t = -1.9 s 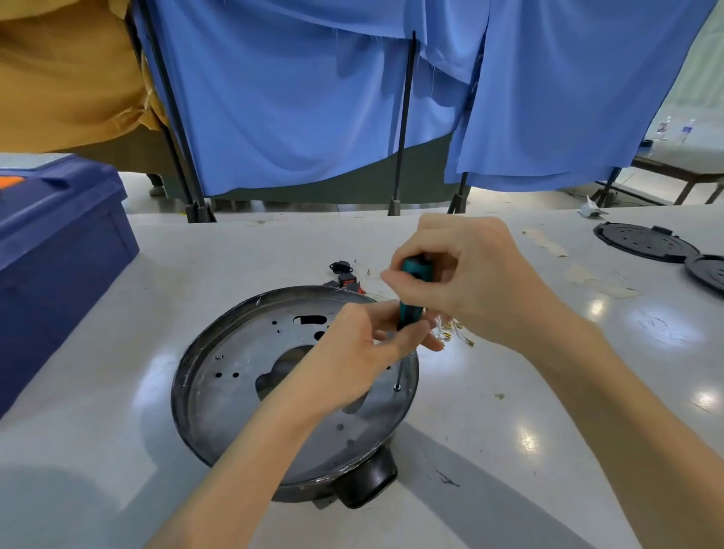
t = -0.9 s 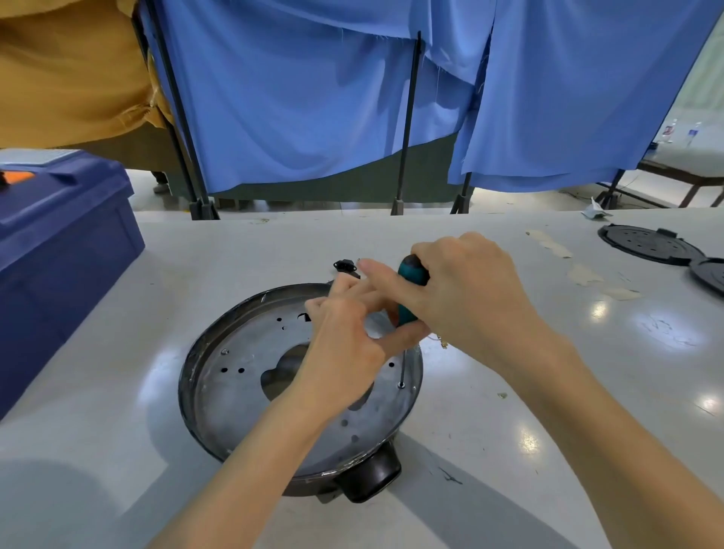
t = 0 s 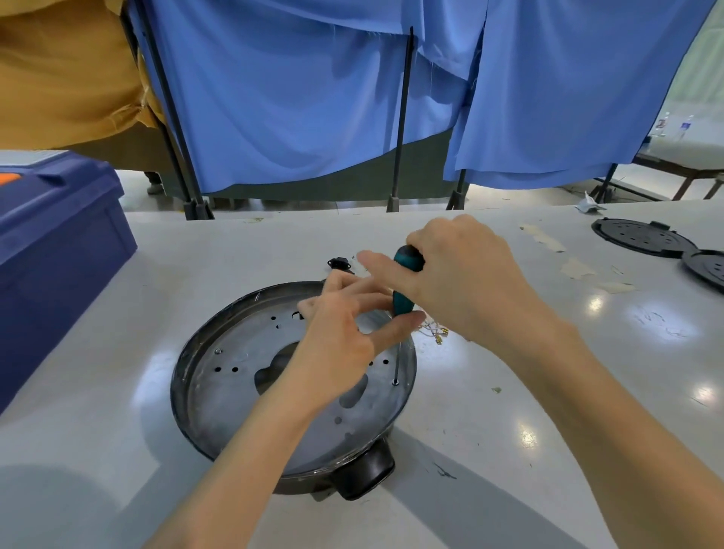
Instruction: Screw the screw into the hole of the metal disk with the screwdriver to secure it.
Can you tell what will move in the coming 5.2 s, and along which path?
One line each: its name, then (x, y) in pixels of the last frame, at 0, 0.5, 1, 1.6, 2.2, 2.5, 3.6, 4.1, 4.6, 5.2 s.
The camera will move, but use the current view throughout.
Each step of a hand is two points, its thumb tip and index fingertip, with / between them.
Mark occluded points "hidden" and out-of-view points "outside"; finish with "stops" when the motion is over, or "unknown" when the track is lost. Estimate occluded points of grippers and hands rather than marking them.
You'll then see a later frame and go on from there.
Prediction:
teal-handled screwdriver: (402, 311) (402, 309) (397, 312) (399, 314) (405, 313) (397, 315) (401, 313) (406, 316) (413, 292) (410, 290)
round black base with metal disk: (294, 383) (294, 383) (294, 383) (294, 383) (294, 383) (294, 383) (294, 383) (294, 383) (294, 383) (337, 403)
left hand: (428, 314)/(423, 317) (426, 311)/(428, 315) (422, 315)/(422, 319) (429, 323)/(426, 318) (425, 323)/(424, 317) (418, 322)/(424, 330) (424, 316)/(423, 318) (425, 322)/(432, 323) (357, 314)/(364, 289) (256, 330)/(241, 355)
right hand: (359, 251)/(427, 275) (363, 257)/(421, 275) (366, 259)/(400, 269) (358, 251)/(422, 276) (379, 248)/(410, 272) (351, 256)/(405, 281) (358, 250)/(427, 268) (353, 253)/(430, 278) (394, 233)/(436, 257) (429, 216)/(437, 265)

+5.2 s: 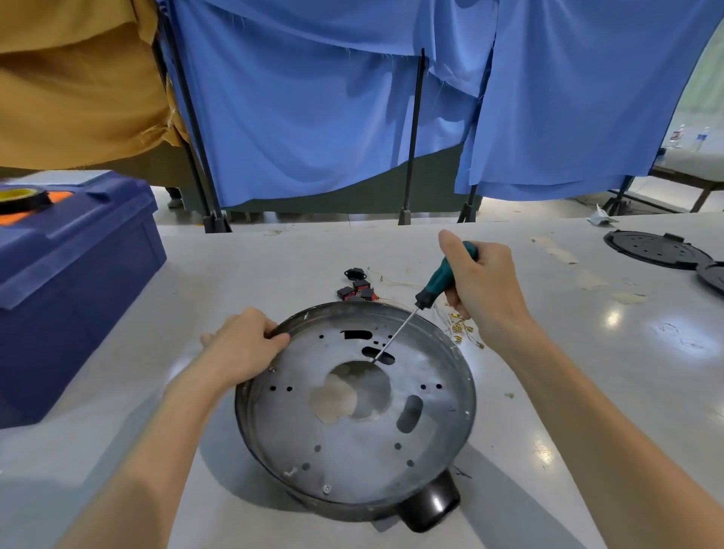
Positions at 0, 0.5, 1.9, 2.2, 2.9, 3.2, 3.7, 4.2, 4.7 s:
teal-handled screwdriver: (427, 298) (346, 315) (301, 316) (319, 318) (299, 318) (303, 319) (308, 318) (320, 309) (316, 317)
round black base with metal disk: (356, 405) (391, 425) (385, 422) stops
left hand: (281, 335)/(267, 358) (312, 322)/(334, 326) (307, 336)/(319, 329) (314, 324)/(336, 315) (306, 323)/(327, 324) (311, 320)/(333, 313) (312, 318)/(341, 311) (316, 386)/(316, 362) (312, 394)/(313, 369)
right hand: (444, 229)/(451, 275) (356, 252)/(370, 280) (277, 277)/(295, 253) (340, 286)/(310, 275) (300, 279)/(274, 257) (310, 280)/(274, 264) (311, 277)/(279, 265) (334, 260)/(317, 247) (326, 271)/(309, 260)

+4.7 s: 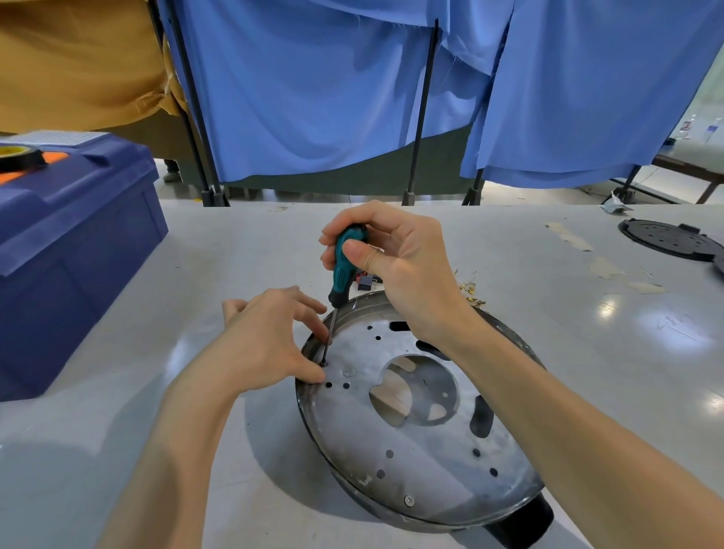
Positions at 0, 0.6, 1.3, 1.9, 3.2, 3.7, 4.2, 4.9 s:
teal-handled screwdriver: (339, 294) (338, 293) (410, 266) (337, 344) (358, 338) (396, 299) stops
round black base with metal disk: (421, 408) (421, 408) (421, 408) (429, 411) (455, 405) (470, 392) stops
left hand: (329, 375)/(331, 349) (361, 300)/(373, 299) (349, 350)/(332, 303) (312, 304)/(328, 351) (324, 372)/(347, 349) (363, 364)/(378, 361) (368, 338)/(370, 345) (353, 358)/(356, 350)
right hand: (351, 246)/(333, 233) (309, 253)/(317, 233) (379, 201)/(378, 210) (321, 356)/(328, 352) (352, 350)/(365, 339) (376, 310)/(381, 301) (375, 310)/(380, 303) (371, 306)/(375, 316)

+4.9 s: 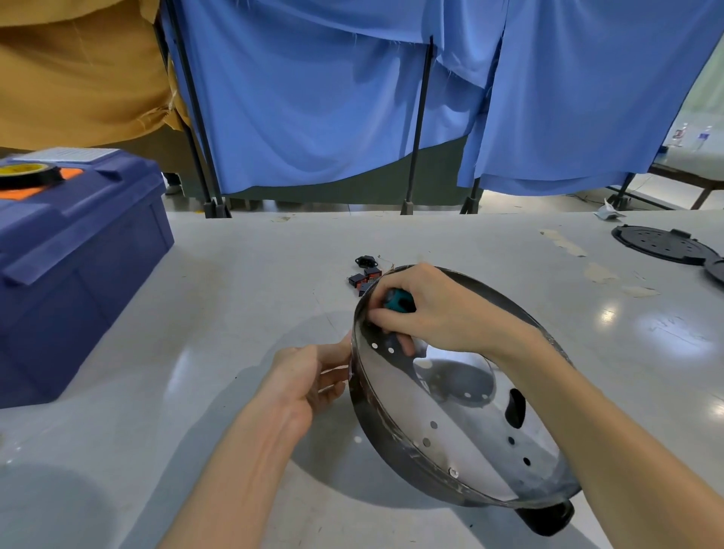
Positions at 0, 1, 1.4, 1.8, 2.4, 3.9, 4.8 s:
teal-handled screwdriver: (399, 302) (372, 335) (402, 282) (374, 300) (346, 298) (341, 302) (343, 308)
round black base with metal disk: (464, 389) (440, 407) (438, 406) (437, 407) (434, 408) (437, 408) (441, 406)
left hand: (356, 361)/(358, 352) (306, 373)/(298, 378) (324, 307)/(346, 341) (331, 310)/(326, 358) (365, 322)/(357, 295) (332, 292)/(363, 308) (344, 305)/(369, 310)
right hand: (372, 310)/(376, 319) (348, 349)/(357, 355) (406, 192)/(422, 228) (382, 232)/(393, 254) (344, 225)/(330, 254) (333, 252)/(318, 234) (299, 257)/(336, 277)

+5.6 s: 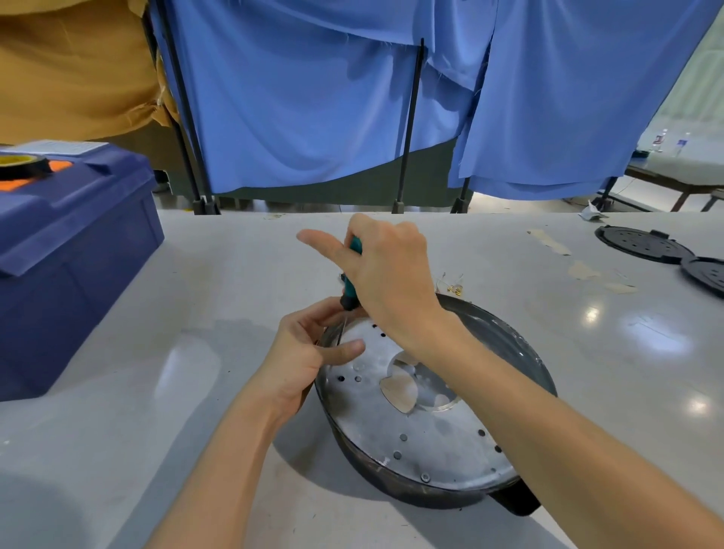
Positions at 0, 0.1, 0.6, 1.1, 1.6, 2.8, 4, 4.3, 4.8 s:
teal-handled screwdriver: (350, 298) (359, 285) (560, 333) (559, 336) (548, 311) (541, 348) (516, 344) (523, 334) (492, 318)
round black base with metal disk: (434, 396) (433, 395) (423, 385) (408, 366) (375, 287) (403, 359) (378, 401) (376, 403) (368, 401)
left hand: (365, 345)/(366, 306) (356, 347)/(355, 296) (325, 340)/(345, 277) (349, 319)/(345, 323) (331, 218)/(325, 170) (380, 278)/(355, 251) (332, 314)/(302, 316) (326, 301)/(311, 318) (335, 293)/(318, 307)
right hand: (304, 233)/(357, 261) (336, 208)/(364, 246) (468, 332)/(508, 329) (474, 295)/(495, 321) (460, 251)/(464, 280) (499, 318)/(506, 311) (444, 325)/(458, 327) (444, 318)/(459, 335) (461, 294)/(471, 306)

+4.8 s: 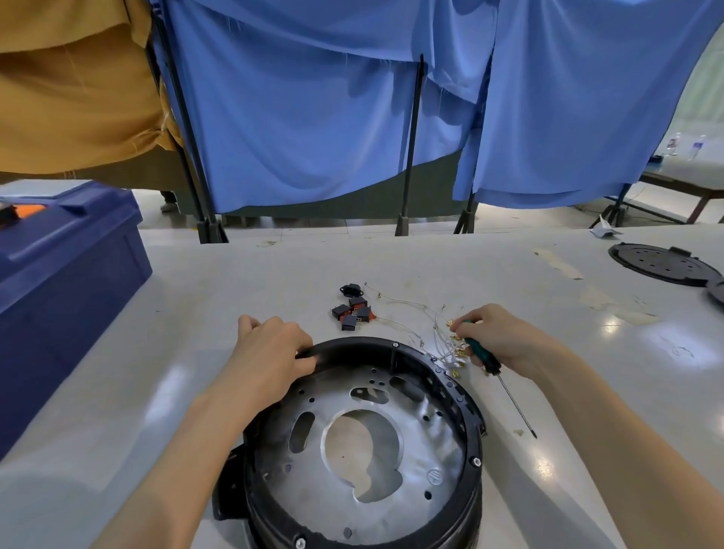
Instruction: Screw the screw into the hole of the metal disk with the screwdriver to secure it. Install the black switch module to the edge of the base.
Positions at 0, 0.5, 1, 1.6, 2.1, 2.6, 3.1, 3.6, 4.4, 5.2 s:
teal-handled screwdriver: (493, 368) (487, 372) (482, 359) stops
round black base with metal disk: (362, 451) (360, 452) (369, 451) (369, 451) (369, 451) (369, 451) (369, 451) (368, 445) (368, 425) (377, 414)
black switch module: (351, 290) (351, 290) (351, 290) (351, 290) (353, 289) (351, 295) (349, 296) (369, 343) (433, 310) (402, 318)
left hand: (318, 340)/(301, 354) (322, 343)/(310, 354) (339, 317)/(340, 341) (328, 329)/(336, 322) (332, 296)/(347, 281) (345, 286)/(353, 281) (345, 295)/(352, 290) (302, 391)/(324, 338) (305, 334)/(286, 360) (270, 402)/(265, 419)
right hand: (459, 335)/(472, 347) (478, 324)/(492, 344) (367, 314)/(366, 301) (343, 327)/(348, 315) (342, 334)/(347, 322) (366, 303)/(363, 303) (350, 291)/(356, 291) (379, 343)/(369, 338) (445, 313)/(437, 316) (409, 326)/(403, 338)

